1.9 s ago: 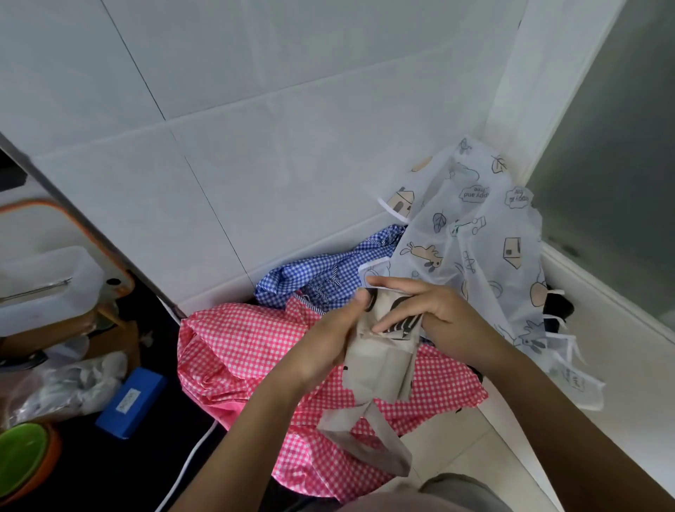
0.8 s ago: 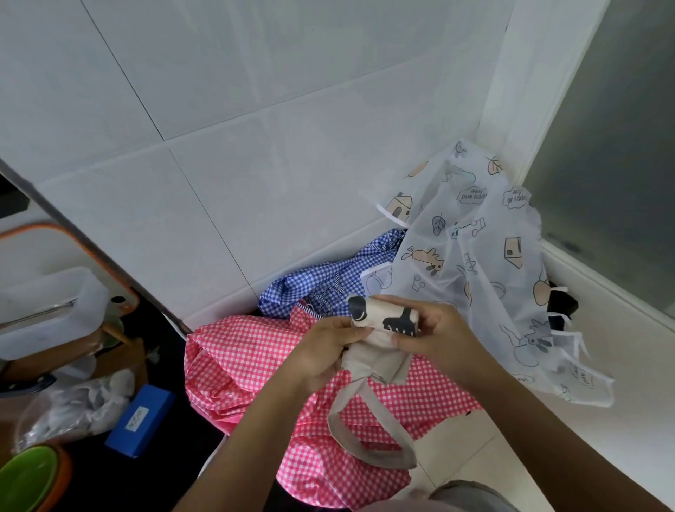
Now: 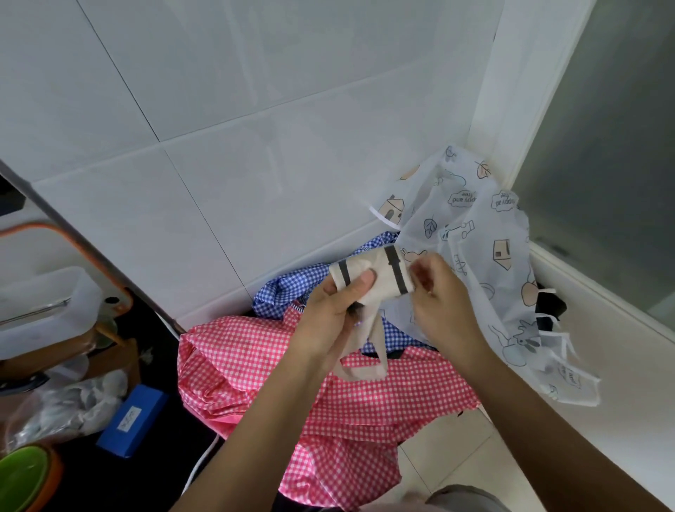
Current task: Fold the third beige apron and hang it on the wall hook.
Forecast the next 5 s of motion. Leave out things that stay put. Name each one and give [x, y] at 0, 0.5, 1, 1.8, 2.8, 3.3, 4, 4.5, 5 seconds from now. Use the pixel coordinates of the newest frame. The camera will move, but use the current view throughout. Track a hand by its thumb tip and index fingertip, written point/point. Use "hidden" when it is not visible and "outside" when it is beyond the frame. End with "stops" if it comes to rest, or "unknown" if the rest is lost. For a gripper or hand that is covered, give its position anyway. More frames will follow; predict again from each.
beige apron with black stripes: [371, 276] [352, 250] [380, 250] [380, 281] [367, 325] [361, 280] [366, 285] [314, 239] [324, 252]
left hand: [372, 276]/[380, 269] [352, 251]/[354, 244] [379, 252]/[371, 250] [380, 270]/[369, 268] [372, 304]/[384, 312] [362, 265]/[364, 265] [371, 273]/[376, 270] [309, 236]/[305, 234] [317, 244]/[318, 244]
right hand: [398, 274]/[404, 273] [369, 298]/[358, 302] [375, 294]/[359, 291] [407, 272]/[410, 293] [439, 178]/[426, 149] [348, 236]/[362, 194] [381, 255]/[363, 233] [368, 303]/[375, 281] [353, 260]/[365, 231]

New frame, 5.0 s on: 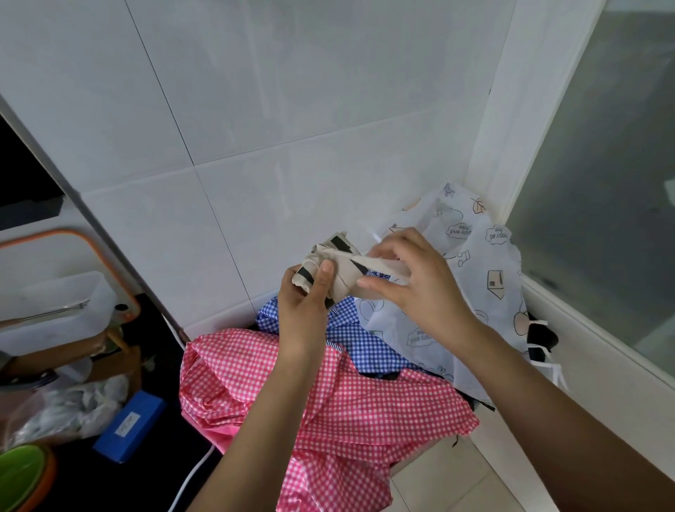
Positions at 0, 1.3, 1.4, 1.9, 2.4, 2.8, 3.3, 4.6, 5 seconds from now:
beige apron with black stripes: [331, 269] [359, 258] [370, 263] [376, 301] [378, 325] [367, 318] [337, 285] [381, 162] [387, 117]
left hand: [326, 262]/[326, 262] [369, 260]/[360, 248] [371, 271]/[370, 252] [373, 321]/[374, 287] [376, 325]/[387, 288] [361, 312]/[367, 284] [338, 265]/[358, 243] [375, 139]/[376, 143] [400, 103]/[383, 81]
right hand: [357, 277]/[369, 253] [380, 269]/[385, 236] [388, 263]/[396, 234] [391, 287]/[387, 289] [381, 300]/[368, 288] [374, 301]/[364, 294] [361, 273]/[362, 268] [409, 102]/[391, 95] [394, 62]/[379, 60]

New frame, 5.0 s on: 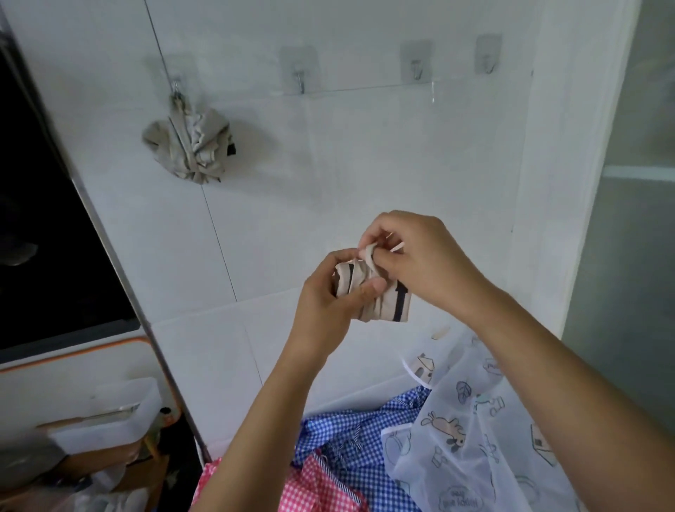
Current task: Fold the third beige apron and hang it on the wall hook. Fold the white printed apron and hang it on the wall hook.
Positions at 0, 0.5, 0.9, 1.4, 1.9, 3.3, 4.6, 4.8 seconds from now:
beige apron with black stripes: [372, 289] [336, 214] [322, 135] [303, 113] [298, 136] hidden hidden hidden
white printed apron: [480, 435] [480, 435] [480, 435] [480, 435] [480, 435] [480, 435] [517, 392] [582, 422]
left hand: [383, 279]/[371, 261] [347, 208]/[323, 191] [324, 125]/[321, 135] [312, 98]/[297, 109] [301, 133]/[290, 139] outside/[345, 484] [469, 379]/[468, 386] [567, 487]/[504, 369]
right hand: [377, 249]/[362, 251] [331, 164]/[335, 185] [328, 96]/[317, 93] [316, 78]/[320, 92] [319, 102]/[315, 85] [488, 452]/[562, 421] outside outside/[672, 498]

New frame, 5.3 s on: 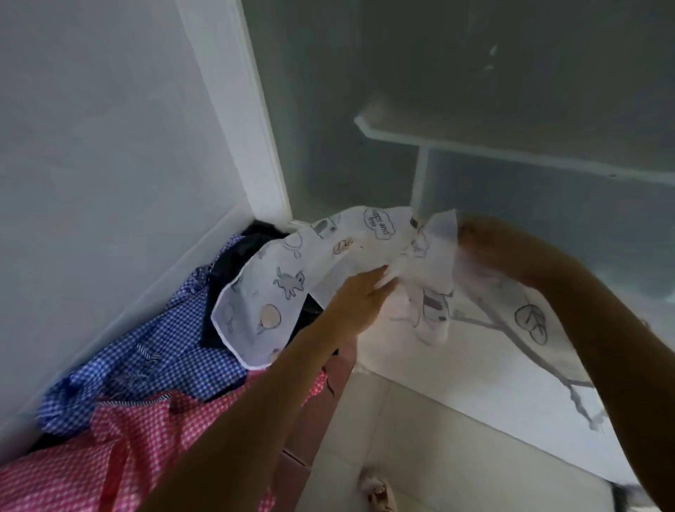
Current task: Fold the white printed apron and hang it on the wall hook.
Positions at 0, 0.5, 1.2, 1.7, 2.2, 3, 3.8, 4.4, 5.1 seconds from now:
white printed apron: [369, 259] hidden hidden outside outside outside [174, 432] [198, 388] [195, 376]
left hand: [392, 279]/[394, 277] outside outside/[183, 485] [266, 446]/[200, 397] [119, 510]/outside [139, 363]/[155, 357] outside [257, 401]/[187, 391] [210, 431]/[145, 407]
right hand: [439, 228]/[436, 245] [442, 379]/[488, 398] [310, 437]/[297, 415] [286, 389]/[269, 379] [368, 335]/[358, 327] [247, 364]/[223, 354] [228, 287]/[233, 298] [190, 263]/[203, 271] [320, 282]/[329, 302]

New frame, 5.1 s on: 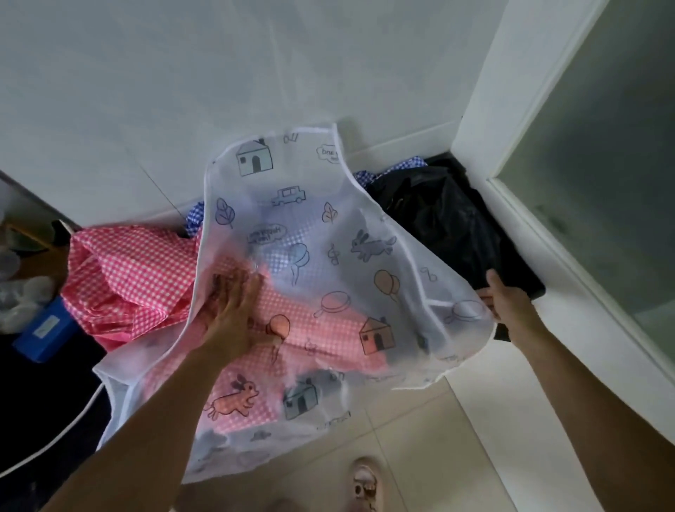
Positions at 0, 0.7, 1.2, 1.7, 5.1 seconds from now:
white printed apron: [311, 311] [318, 310] [333, 299] [334, 302] [367, 385]
left hand: [288, 336]/[255, 271] [333, 343]/[284, 294] [325, 306]/[275, 262] [319, 291]/[276, 254] [67, 257]/[92, 261]
right hand: [479, 274]/[470, 300] [502, 248]/[505, 226] [388, 405]/[390, 405] [376, 418]/[357, 426] [665, 295]/[633, 312]

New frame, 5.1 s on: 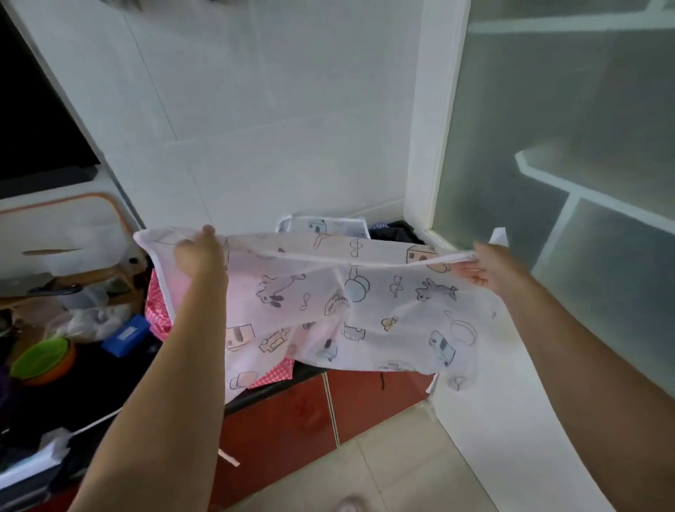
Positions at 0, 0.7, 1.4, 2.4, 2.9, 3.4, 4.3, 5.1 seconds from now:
white printed apron: [337, 301] [331, 277] [338, 287] [330, 303] [326, 298] [318, 306] [309, 318] [311, 311]
left hand: [209, 230]/[208, 242] [345, 277]/[323, 245] [319, 318]/[319, 333] [247, 334]/[260, 355] [294, 354]/[297, 352] [326, 359]/[319, 374] [315, 320]/[293, 282] [310, 248]/[299, 243]
right hand: [475, 245]/[465, 255] [377, 237]/[378, 232] [421, 359]/[424, 361] [447, 344]/[451, 343] [474, 346]/[465, 354] [451, 343]/[450, 349] [371, 263]/[370, 246] [343, 254]/[350, 257]

